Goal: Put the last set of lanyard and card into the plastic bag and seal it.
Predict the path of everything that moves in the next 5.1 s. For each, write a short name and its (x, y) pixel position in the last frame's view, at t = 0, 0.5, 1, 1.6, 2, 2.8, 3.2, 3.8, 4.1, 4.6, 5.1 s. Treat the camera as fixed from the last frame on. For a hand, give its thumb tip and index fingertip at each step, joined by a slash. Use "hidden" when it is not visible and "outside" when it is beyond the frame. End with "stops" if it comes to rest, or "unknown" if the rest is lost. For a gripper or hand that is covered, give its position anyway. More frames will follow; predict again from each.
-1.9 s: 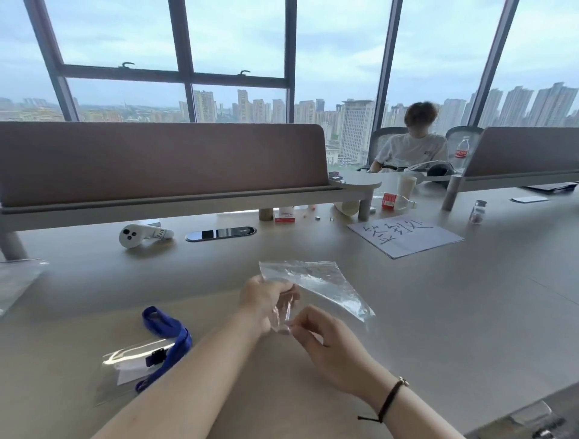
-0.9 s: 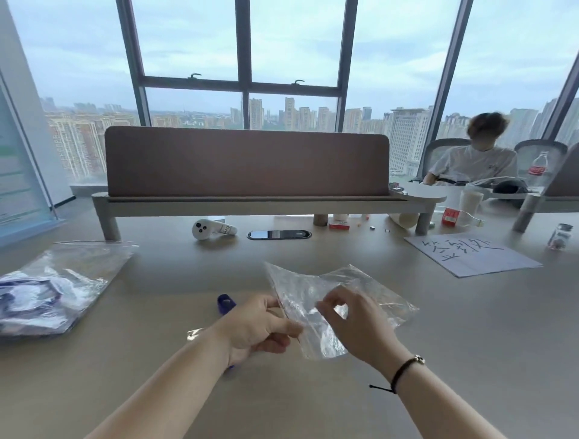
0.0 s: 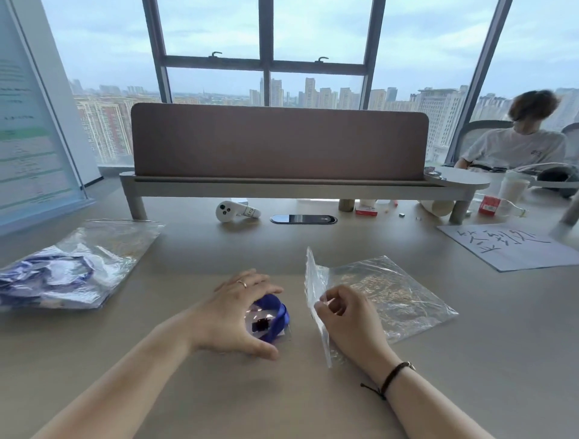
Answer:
clear zip bag: (380, 297) (363, 294) (365, 294) (361, 294) (344, 290) (323, 289) (327, 287) (324, 275) (330, 280) (333, 289) (289, 294)
blue lanyard with card holder: (268, 319) (256, 314) (257, 320) (254, 323) (256, 315) (252, 305) (257, 301) (274, 295) (276, 292) (264, 263) (274, 243)
left hand: (280, 355)/(283, 286) (262, 335)/(258, 299) (262, 340)/(261, 310) (252, 350)/(261, 307) (261, 339)/(262, 299) (268, 319)/(256, 297) (260, 308)/(258, 283) (273, 329)/(286, 283) (274, 307)/(286, 296) (274, 263)/(284, 268) (258, 230)/(264, 223)
right hand: (318, 305)/(324, 307) (301, 296)/(305, 294) (304, 300)/(307, 296) (298, 314)/(298, 300) (293, 319)/(289, 303) (277, 317)/(265, 309) (281, 313)/(272, 303) (292, 298)/(292, 287) (289, 302)/(287, 291) (270, 270)/(252, 265) (292, 223)/(305, 199)

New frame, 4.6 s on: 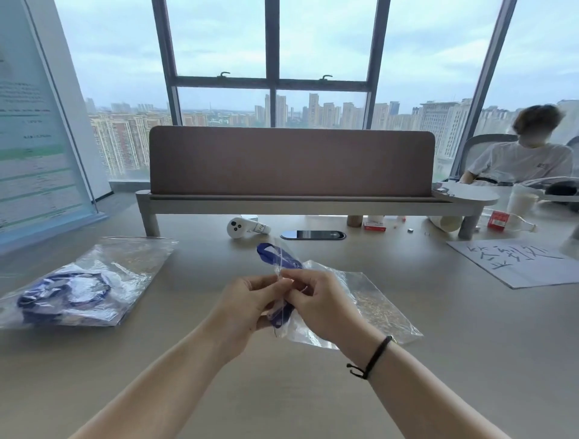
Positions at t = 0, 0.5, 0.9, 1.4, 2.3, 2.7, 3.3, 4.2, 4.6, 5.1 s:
clear zip bag: (348, 308) (305, 314) (309, 310) (308, 310) (312, 279) (322, 282) (231, 318) (102, 283) (101, 275) (95, 280)
blue lanyard with card holder: (280, 282) (292, 262) (293, 248) (288, 257) (310, 360) (335, 362) (212, 390) (99, 308) (77, 301) (72, 301)
left hand: (290, 282)/(299, 287) (275, 250)/(281, 244) (264, 230)/(271, 221) (278, 215)/(286, 215) (245, 185)/(241, 152) (289, 329)/(296, 323) (164, 316)/(168, 328) (63, 262)/(66, 254) (66, 285)/(75, 273) (60, 291)/(70, 278)
right hand: (286, 288)/(269, 284) (308, 243)/(319, 220) (331, 231)/(331, 219) (339, 235)/(350, 235) (363, 187)/(372, 155) (362, 186)/(367, 177) (285, 254)/(270, 245) (134, 228)/(169, 220) (73, 296)/(94, 275) (71, 303)/(93, 280)

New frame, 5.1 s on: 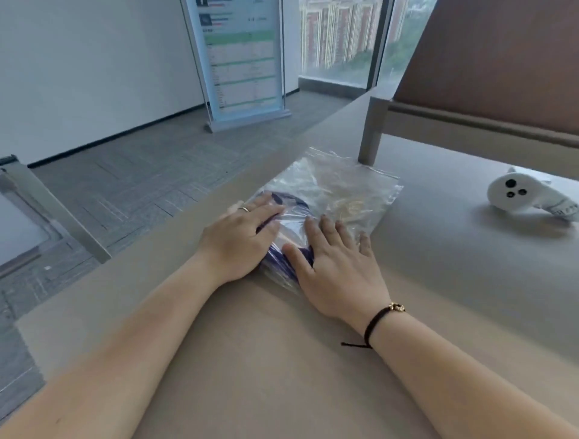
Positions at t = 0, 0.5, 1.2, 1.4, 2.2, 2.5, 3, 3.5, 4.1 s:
clear zip bag: (312, 217) (323, 204) (313, 223) (315, 221) (577, 227) hidden hidden hidden hidden
blue lanyard with card holder: (285, 235) (289, 233) (299, 263) (305, 261) outside hidden hidden hidden hidden
stack of bagged lanyards: (308, 222) (308, 222) (304, 223) (306, 222) (566, 228) hidden hidden hidden hidden
left hand: (276, 217)/(286, 202) (276, 228)/(284, 211) (294, 207)/(274, 222) (295, 204)/(289, 212) (508, 147)/(500, 146) outside unknown
right hand: (289, 245)/(308, 214) (292, 247)/(313, 220) (347, 217)/(371, 237) (342, 220)/(348, 229) outside unknown

